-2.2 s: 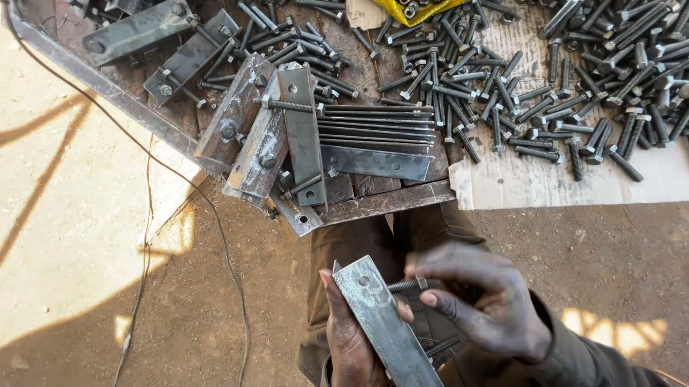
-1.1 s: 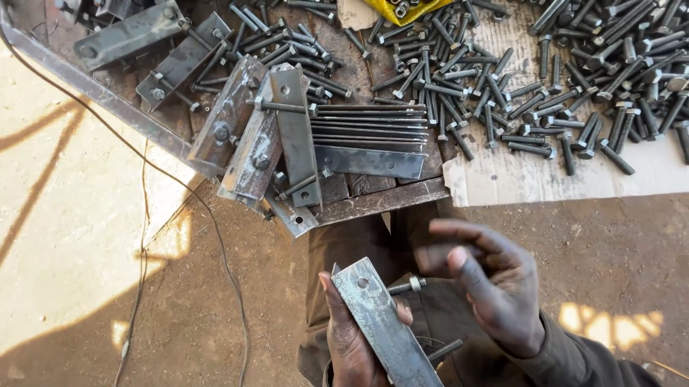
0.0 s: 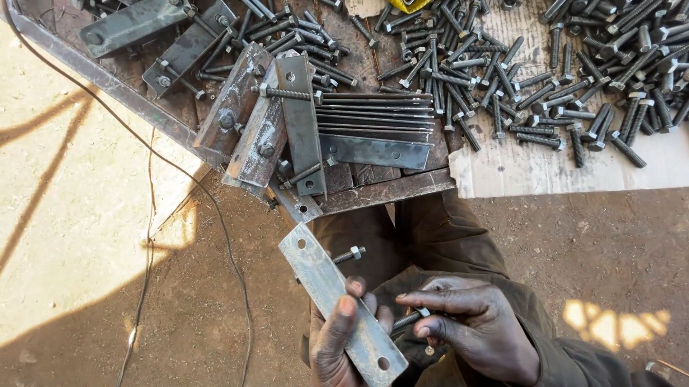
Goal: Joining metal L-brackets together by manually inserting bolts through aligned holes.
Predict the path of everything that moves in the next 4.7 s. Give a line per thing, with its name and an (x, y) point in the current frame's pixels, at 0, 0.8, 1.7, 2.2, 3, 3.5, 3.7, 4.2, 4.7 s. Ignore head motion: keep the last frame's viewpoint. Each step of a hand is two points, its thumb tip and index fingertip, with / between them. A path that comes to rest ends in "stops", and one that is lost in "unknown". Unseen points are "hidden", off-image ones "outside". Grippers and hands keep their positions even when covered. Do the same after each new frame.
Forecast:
steel L-bracket: (341, 304) (332, 302) (334, 308) (344, 306) (339, 303) (340, 305) (344, 304) (369, 289) (375, 294)
hex nut: (355, 253) (346, 247) (341, 247) (354, 249) (355, 243) (359, 245) (361, 245) hidden hidden
hex nut: (423, 313) (420, 309) (426, 304) (427, 308) (429, 315) (419, 328) (420, 323) hidden hidden
left hand: (348, 301)/(330, 259) (355, 312)/(322, 263) (366, 312)/(354, 304) (372, 318)/(323, 257) (355, 312)/(317, 251) (351, 317)/(321, 257) (362, 315)/(324, 251) (379, 290)/(355, 261) (380, 278)/(365, 259)
right hand: (416, 328)/(398, 300) (425, 322)/(401, 314) (431, 314)/(408, 296) (428, 307)/(424, 326) (469, 318)/(431, 270) (462, 318)/(445, 353) (455, 300)/(448, 343) (488, 143)/(506, 105) (506, 124)/(521, 119)

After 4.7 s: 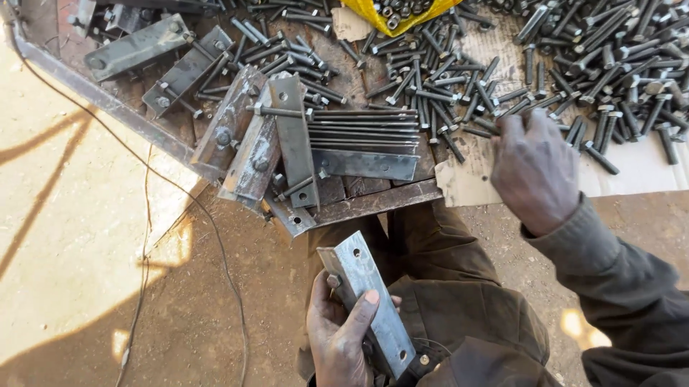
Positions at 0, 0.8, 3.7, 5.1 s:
steel L-bracket: (368, 304) (369, 300) (375, 316) (401, 324)
hex nut: hidden hidden (397, 270) (379, 310)
hex nut: hidden hidden (422, 356) (436, 374)
hex bolt: hidden (388, 259) (371, 270) (394, 270)
left hand: (373, 288)/(358, 270) (391, 282)/(359, 268) (382, 300)/(337, 255) (406, 319)/(366, 248)
right hand: (489, 138)/(504, 133) (400, 283)/(399, 253) unknown

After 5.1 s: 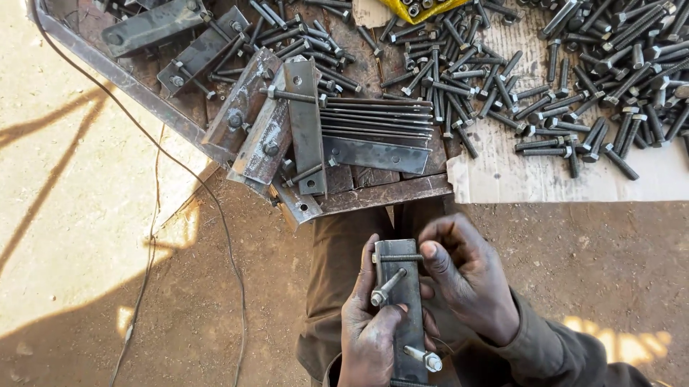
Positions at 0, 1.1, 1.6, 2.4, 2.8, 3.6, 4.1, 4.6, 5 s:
hex nut: (379, 297) (367, 279) (358, 280) (361, 280) (362, 282) (390, 309) (393, 310) (384, 305) (397, 309)
hex nut: (432, 362) (421, 356) (375, 350) (376, 351) (380, 354) (409, 357) (407, 355) (409, 356) (413, 353)
right hand: (423, 249)/(420, 238) (444, 259)/(429, 252) (442, 259)/(429, 253) (443, 266)/(427, 256) (421, 275)/(427, 235) (430, 262)/(459, 196) (423, 271)/(441, 207) (414, 263)/(414, 245) (420, 259)/(425, 253)

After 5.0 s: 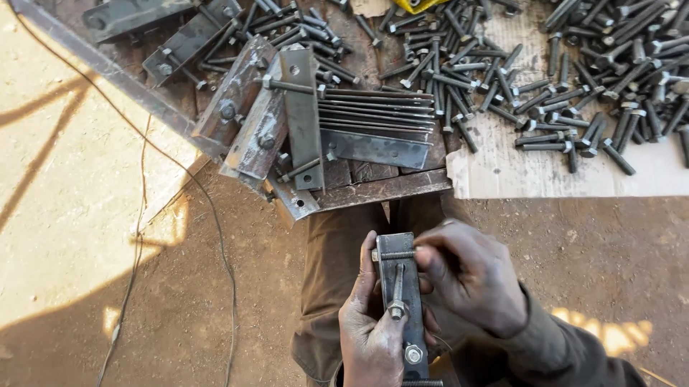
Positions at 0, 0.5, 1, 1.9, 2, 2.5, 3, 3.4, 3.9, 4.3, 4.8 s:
steel L-bracket: (403, 307) (399, 308) (369, 303) (352, 300) (351, 299) (344, 291) (340, 295) (343, 294) (346, 294) stops
hex nut: (396, 310) (392, 309) (348, 290) (324, 284) (325, 284) (316, 277) (315, 285) (313, 282) (300, 260) stops
hex nut: (413, 354) (409, 353) (375, 330) (351, 322) (351, 321) (346, 311) (350, 315) (348, 315) (351, 318) (347, 313) (352, 318)
hex bolt: (394, 255) (393, 254) (350, 242) (327, 241) (327, 241) (316, 236) (309, 241) (312, 240) (319, 238) (316, 235) (321, 239)
hex bolt: (422, 383) (419, 385) (395, 367) (383, 360) (383, 357) (381, 345) (380, 347) (382, 347) (383, 352) (384, 346) (385, 352)
hex nut: (418, 254) (415, 253) (368, 237) (341, 234) (341, 234) (330, 228) (323, 231) (326, 230) (331, 230) (329, 227) (334, 230)
hex nut: hidden hidden (462, 239) (405, 353) (405, 347) (401, 336) (401, 335) (402, 334) (406, 337) (404, 336) (404, 342)
left hand: (412, 296)/(369, 233) (407, 297)/(365, 234) (373, 289)/(329, 232) (351, 285)/(309, 232) (352, 284)/(311, 233) (344, 278)/(304, 232) (340, 280)/(291, 237) (344, 280)/(309, 236) (346, 281)/(334, 248) (345, 277)/(337, 247) (349, 279)/(341, 254)
right hand: (421, 258)/(425, 252) (415, 272)/(418, 232) (462, 253)/(440, 223) (402, 367)/(394, 339) (402, 362)/(398, 340) (403, 352)/(386, 314) (400, 347)/(395, 323) (398, 337)/(400, 333) (403, 349)/(419, 343) (411, 338)/(412, 293) (403, 343)/(404, 290)

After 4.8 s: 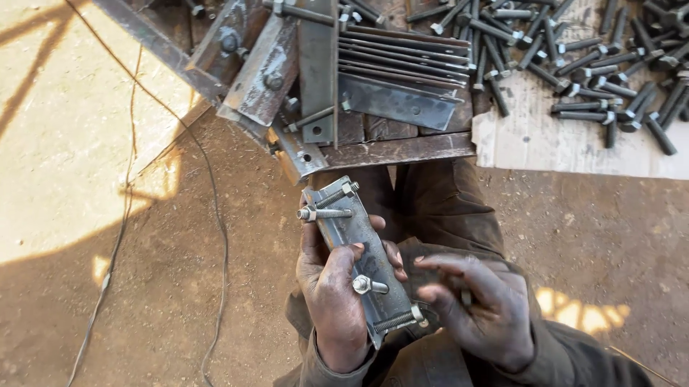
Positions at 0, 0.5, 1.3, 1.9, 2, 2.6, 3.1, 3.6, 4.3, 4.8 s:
steel L-bracket: (361, 259) (357, 260) (360, 262) (421, 207) (414, 94) hidden hidden hidden hidden hidden
steel L-bracket: (319, 65) (319, 65) (319, 65) (319, 65) (319, 65) (319, 65) (321, 72) (382, 216) (428, 223) (426, 225)
hex bolt: hidden hidden hidden hidden hidden hidden hidden hidden (561, 141) (451, 167)
hex bolt: hidden hidden hidden hidden hidden hidden hidden hidden (584, 141) (470, 208)
left hand: (361, 244)/(354, 216) (358, 245)/(348, 213) (360, 245)/(339, 207) (372, 288)/(333, 184) (353, 286)/(333, 185) (330, 220)/(323, 185) (332, 88)/(326, 82) (385, 204)/(378, 189) (449, 217)/(434, 194) (457, 224)/(437, 198)
right hand: (416, 314)/(421, 260) (421, 319)/(418, 277) (419, 299)/(411, 273) (446, 230)/(451, 238) (446, 104)/(483, 156) outside/(475, 8) (595, 148)/(599, 136) (597, 82)/(596, 60) (595, 131)/(588, 128) (480, 200)/(460, 147)

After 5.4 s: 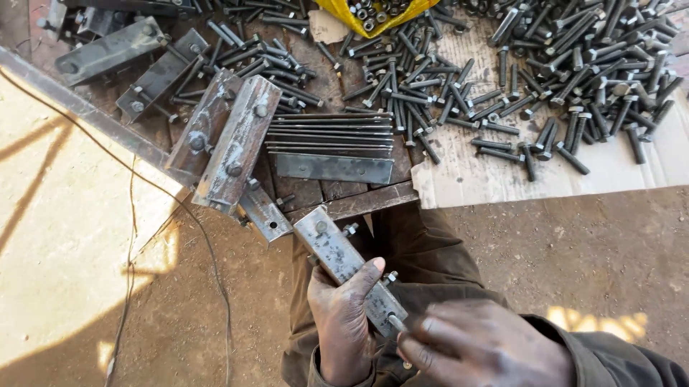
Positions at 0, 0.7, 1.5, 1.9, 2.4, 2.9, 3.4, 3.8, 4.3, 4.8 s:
steel L-bracket: (350, 271) (344, 272) (374, 271) (367, 273) (375, 274) (365, 279) (358, 285) (384, 289) (394, 300) (395, 302)
hex bolt: (321, 228) (312, 228) (373, 239) (365, 238) (384, 238) (376, 239) (370, 246) (386, 238) (394, 244) (398, 245)
hex bolt: (398, 325) hidden hidden hidden hidden hidden hidden (398, 352) (402, 371) (397, 375)
hex nut: hidden hidden hidden hidden hidden hidden hidden (513, 143) (417, 244) (419, 245)
left hand: (381, 260)/(352, 257) (372, 263)/(348, 252) (394, 288)/(371, 239) (386, 293)/(328, 238) (386, 289)/(361, 223) (376, 294)/(354, 226) (372, 298)/(348, 232) (399, 280)/(360, 222) (398, 304)/(370, 227) (399, 309)/(377, 229)
right hand: (413, 371)/(403, 341) (406, 319)/(380, 288) (490, 121)/(481, 100) (518, 88)/(506, 86) (533, 60)/(534, 63) (531, 104)/(532, 67) (522, 112)/(527, 77) (504, 152)/(504, 138) (421, 250)/(417, 235) (450, 252)/(428, 243)

